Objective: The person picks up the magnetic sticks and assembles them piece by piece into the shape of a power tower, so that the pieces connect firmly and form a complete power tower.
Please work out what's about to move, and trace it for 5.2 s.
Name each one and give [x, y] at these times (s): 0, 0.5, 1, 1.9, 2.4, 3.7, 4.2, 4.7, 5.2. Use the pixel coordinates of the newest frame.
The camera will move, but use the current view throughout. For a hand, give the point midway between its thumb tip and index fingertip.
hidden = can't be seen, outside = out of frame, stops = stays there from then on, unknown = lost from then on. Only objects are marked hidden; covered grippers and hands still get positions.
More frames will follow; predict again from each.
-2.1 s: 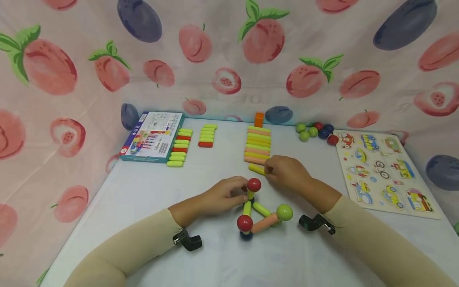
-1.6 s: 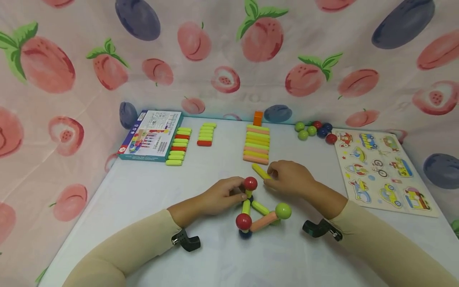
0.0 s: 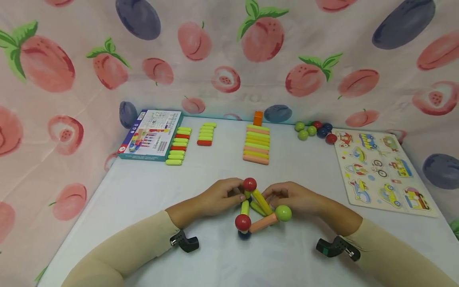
magnetic stick-and-ball tower: [257, 210] [257, 209] [250, 188] [249, 188] [249, 188] [250, 189] [254, 193] stops
long yellow magnetic stick: [262, 202] [258, 198] [249, 178] [249, 177] [248, 177] [248, 180] [247, 186] [247, 186] [246, 190]
short red magnetic stick: [204, 143] [204, 143] [204, 143] [204, 143] [206, 146] [223, 183] [238, 174] [247, 178] [246, 181]
left hand: [249, 194] [243, 195] [232, 184] [219, 162] [205, 147] [229, 184] [236, 178] [246, 180] [245, 181]
right hand: [268, 204] [272, 209] [265, 183] [267, 181] [271, 174] [262, 179] [258, 182] [258, 181] [262, 168]

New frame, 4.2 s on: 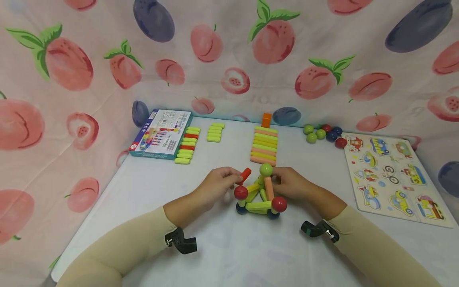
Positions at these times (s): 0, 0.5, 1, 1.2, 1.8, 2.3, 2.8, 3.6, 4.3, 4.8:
magnetic stick-and-ball tower: [260, 194] [260, 194] [260, 195] [259, 195] [258, 196] [258, 197] [253, 200] [249, 201] stops
long yellow magnetic stick: [254, 187] [254, 187] [253, 191] [252, 192] [251, 195] [251, 197] [246, 210] [249, 214] stops
short red magnetic stick: [245, 175] [253, 178] [253, 181] [252, 183] [249, 185] [250, 186] [249, 202] [251, 206] stops
short lime-green magnetic stick: [214, 140] [214, 140] [214, 140] [214, 140] [214, 140] [214, 140] [214, 140] [214, 140] [216, 141] [224, 165]
left hand: [243, 178] [253, 180] [252, 181] [244, 181] [237, 199] [237, 212] [253, 232] [222, 222] [215, 142] [226, 165]
right hand: [265, 183] [265, 182] [269, 170] [266, 171] [265, 171] [276, 214] [259, 188] [265, 197] [271, 196] [255, 175]

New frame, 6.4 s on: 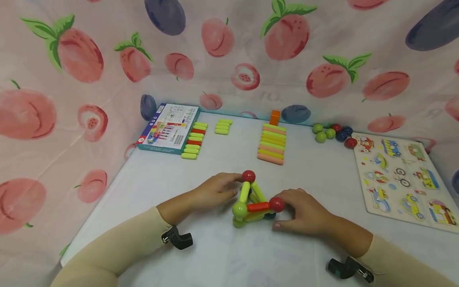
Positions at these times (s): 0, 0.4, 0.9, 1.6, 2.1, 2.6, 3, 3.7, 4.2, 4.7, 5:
magnetic stick-and-ball tower: [255, 202] [259, 203] [263, 197] [264, 199] [264, 198] [264, 198] [264, 199] [263, 201] [268, 187] [269, 177] [269, 177]
short red magnetic stick: [258, 206] [271, 200] [267, 184] [269, 183] [268, 184] [268, 183] [268, 186] [268, 188] [271, 174] [272, 162] [272, 161]
short lime-green magnetic stick: [245, 192] [251, 199] [269, 202] [269, 202] [268, 201] [269, 201] [270, 203] [270, 205] [275, 190] [280, 176] [280, 175]
short lime-green magnetic stick: [222, 132] [222, 132] [222, 132] [224, 132] [232, 158] [252, 190] [253, 194] [253, 196] [259, 184] [263, 172] [263, 171]
left hand: [242, 186] [243, 195] [250, 223] [223, 134] [234, 161] [252, 191] [254, 195] [246, 189] [251, 182] [253, 174] [253, 173]
right hand: [272, 212] [273, 198] [256, 187] [261, 163] [255, 169] [254, 171] [253, 174] [278, 207] [281, 194] [284, 178] [284, 178]

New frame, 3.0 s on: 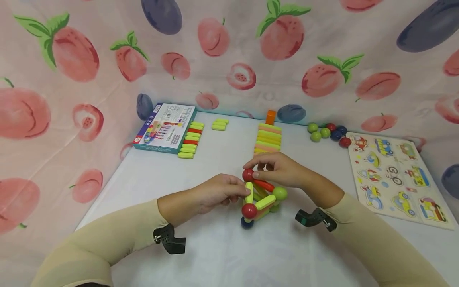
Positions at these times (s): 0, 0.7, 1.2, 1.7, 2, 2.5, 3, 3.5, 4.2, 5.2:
magnetic stick-and-ball tower: [260, 198] [259, 199] [264, 186] [265, 176] [265, 175] [265, 175] [264, 176] [263, 176] [264, 177] [259, 182]
short red magnetic stick: [264, 184] [264, 186] [267, 172] [268, 161] [268, 160] [269, 160] [268, 160] [266, 161] [265, 163] [253, 173]
short lime-green magnetic stick: [265, 202] [266, 203] [271, 188] [276, 175] [276, 174] [276, 175] [275, 175] [273, 176] [273, 175] [268, 172]
short lime-green magnetic stick: [249, 192] [249, 194] [254, 182] [259, 171] [259, 170] [259, 170] [258, 170] [256, 171] [257, 173] [262, 186]
short lime-green magnetic stick: [219, 128] [219, 128] [219, 128] [219, 128] [219, 128] [219, 128] [221, 127] [246, 130] [252, 148] [243, 177]
left hand: [250, 194] [242, 187] [247, 181] [249, 173] [249, 172] [237, 151] [219, 129] [246, 134] [252, 152] [237, 155]
right hand: [249, 173] [274, 205] [277, 192] [280, 177] [280, 176] [281, 176] [280, 175] [280, 174] [283, 177] [280, 186]

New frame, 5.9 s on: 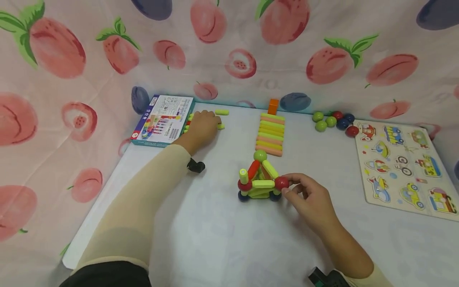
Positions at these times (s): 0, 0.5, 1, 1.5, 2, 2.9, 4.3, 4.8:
magnetic stick-and-ball tower: [260, 178] [261, 178] [261, 178] [262, 186] [261, 186] [262, 185] [262, 187] [259, 188]
short red magnetic stick: [253, 169] [254, 169] [252, 172] [262, 191] [263, 191] [261, 191] [264, 194] [259, 197]
short lime-green magnetic stick: [270, 169] [271, 169] [268, 169] [255, 174] [255, 175] [255, 174] [251, 181] [249, 182]
short lime-green magnetic stick: [263, 184] [264, 184] [265, 184] [272, 179] [272, 178] [273, 178] [269, 178] [267, 181]
short lime-green magnetic stick: [243, 176] [243, 176] [247, 182] [283, 193] [285, 191] [284, 191] [287, 187] [282, 194]
short lime-green magnetic stick: [220, 127] [263, 148] [257, 149] [242, 179] [243, 180] [242, 180] [245, 193] [238, 192]
short lime-green magnetic stick: [222, 112] [222, 112] [222, 112] [222, 112] [222, 112] [272, 150] [257, 156] [259, 158]
left hand: [224, 124] [264, 149] [255, 156] [243, 187] [230, 126] [270, 151] [259, 162] [261, 163]
right hand: [283, 183] [282, 183] [284, 179] [270, 160] [290, 171] [286, 188] [282, 189] [328, 137]

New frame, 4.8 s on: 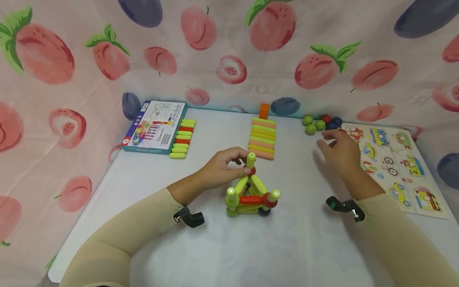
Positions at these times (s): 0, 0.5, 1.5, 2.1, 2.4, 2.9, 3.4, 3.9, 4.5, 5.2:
magnetic stick-and-ball tower: [251, 191] [251, 192] [250, 190] [244, 180] [244, 182] [245, 182] [244, 182] [249, 185] [252, 189] [252, 189]
short red magnetic stick: [251, 200] [251, 201] [251, 199] [255, 178] [256, 179] [257, 180] [257, 180] [260, 180] [262, 184] [262, 184]
short lime-green magnetic stick: [241, 185] [241, 186] [241, 185] [237, 183] [238, 185] [240, 186] [239, 186] [250, 194] [252, 197] [252, 198]
short lime-green magnetic stick: [259, 184] [260, 186] [258, 183] [243, 168] [243, 170] [244, 171] [243, 171] [243, 178] [245, 182] [245, 182]
short lime-green magnetic stick: [274, 196] [274, 198] [274, 195] [264, 158] [263, 159] [263, 159] [262, 159] [253, 157] [255, 161] [255, 161]
short lime-green magnetic stick: [231, 195] [231, 195] [231, 195] [249, 191] [253, 195] [255, 195] [256, 195] [272, 191] [276, 195] [275, 194]
short lime-green magnetic stick: [250, 161] [252, 161] [249, 162] [225, 163] [225, 167] [226, 168] [226, 168] [230, 187] [232, 191] [233, 191]
red magnetic ball: hidden hidden [251, 150] [224, 150] [223, 155] [224, 156] [224, 156] [228, 175] [230, 180] [231, 179]
green magnetic ball: [311, 129] [311, 129] [311, 129] [310, 132] [294, 132] [267, 146] [265, 147] [254, 145] [256, 148] [257, 148]
left hand: [253, 166] [253, 168] [251, 169] [230, 169] [227, 174] [227, 176] [225, 175] [230, 189] [234, 170] [251, 161]

